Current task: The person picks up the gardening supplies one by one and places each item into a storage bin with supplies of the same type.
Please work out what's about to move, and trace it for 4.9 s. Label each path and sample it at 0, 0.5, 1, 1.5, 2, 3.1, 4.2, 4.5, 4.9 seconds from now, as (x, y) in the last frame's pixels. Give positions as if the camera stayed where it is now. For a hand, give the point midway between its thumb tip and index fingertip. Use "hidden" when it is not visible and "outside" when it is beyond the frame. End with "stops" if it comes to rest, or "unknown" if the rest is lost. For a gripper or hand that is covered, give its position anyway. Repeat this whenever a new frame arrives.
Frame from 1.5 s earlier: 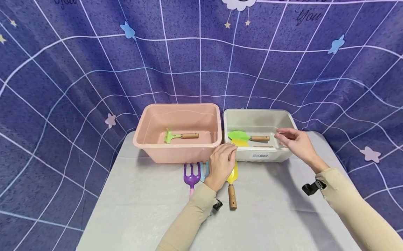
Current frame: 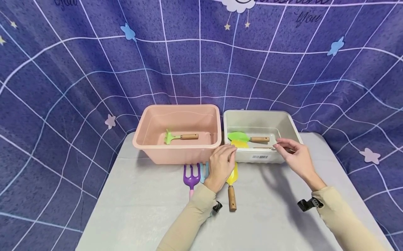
right hand: (271, 143) (270, 147) (268, 152) (265, 155) (262, 159) (252, 170) (249, 178) (248, 179) (247, 181)

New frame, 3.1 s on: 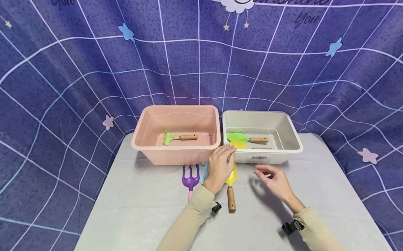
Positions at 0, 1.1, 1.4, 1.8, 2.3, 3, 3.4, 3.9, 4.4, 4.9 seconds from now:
right hand: (251, 170) (248, 178) (247, 180) (246, 182) (242, 185) (238, 188) (235, 190) (231, 193) (229, 196) (228, 199)

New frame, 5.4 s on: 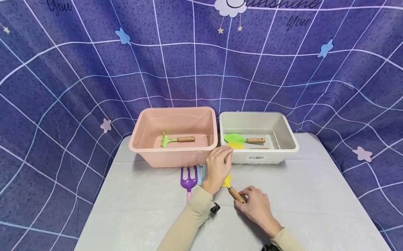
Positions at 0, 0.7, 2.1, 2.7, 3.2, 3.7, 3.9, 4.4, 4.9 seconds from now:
yellow toy shovel with wooden handle: (229, 187) (235, 185) (237, 182) (239, 182) (239, 181) (241, 181) (241, 180) (244, 179) (249, 178)
right hand: (233, 198) (242, 188) (246, 184) (247, 183) (248, 183) (251, 182) (251, 182) (254, 182) (259, 181)

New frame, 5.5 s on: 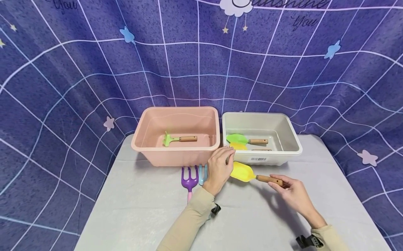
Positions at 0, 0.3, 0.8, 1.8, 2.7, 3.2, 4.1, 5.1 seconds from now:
yellow toy shovel with wooden handle: (254, 176) (258, 175) (261, 175) (263, 175) (264, 173) (265, 171) (266, 169) (267, 161)
right hand: (266, 180) (270, 180) (273, 180) (276, 178) (277, 177) (278, 176) (280, 172) (282, 165)

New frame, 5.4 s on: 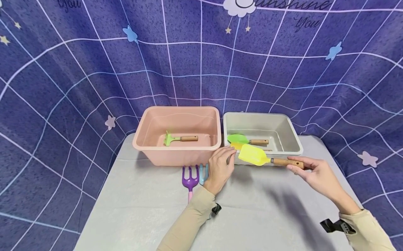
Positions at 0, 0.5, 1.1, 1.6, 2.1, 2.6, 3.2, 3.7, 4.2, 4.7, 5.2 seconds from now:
yellow toy shovel with wooden handle: (269, 160) (272, 154) (272, 151) (271, 150) (270, 148) (271, 146) (268, 145) (267, 143) (266, 141) (265, 142) (262, 141)
right hand: (284, 163) (286, 158) (285, 154) (284, 151) (284, 148) (283, 147) (281, 146) (278, 144) (278, 142) (276, 142) (272, 141)

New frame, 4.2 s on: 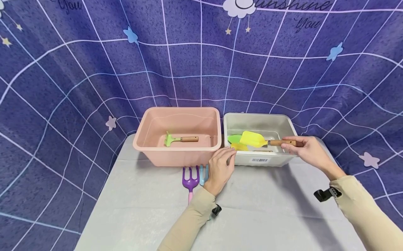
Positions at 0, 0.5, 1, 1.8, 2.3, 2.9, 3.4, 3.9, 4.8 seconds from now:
yellow toy shovel with wooden handle: (266, 142) (266, 142) (263, 142) (259, 142) (258, 142) (250, 149) stops
right hand: (278, 143) (277, 142) (273, 142) (269, 141) (266, 141) (267, 140) (269, 139) (269, 141) (272, 142)

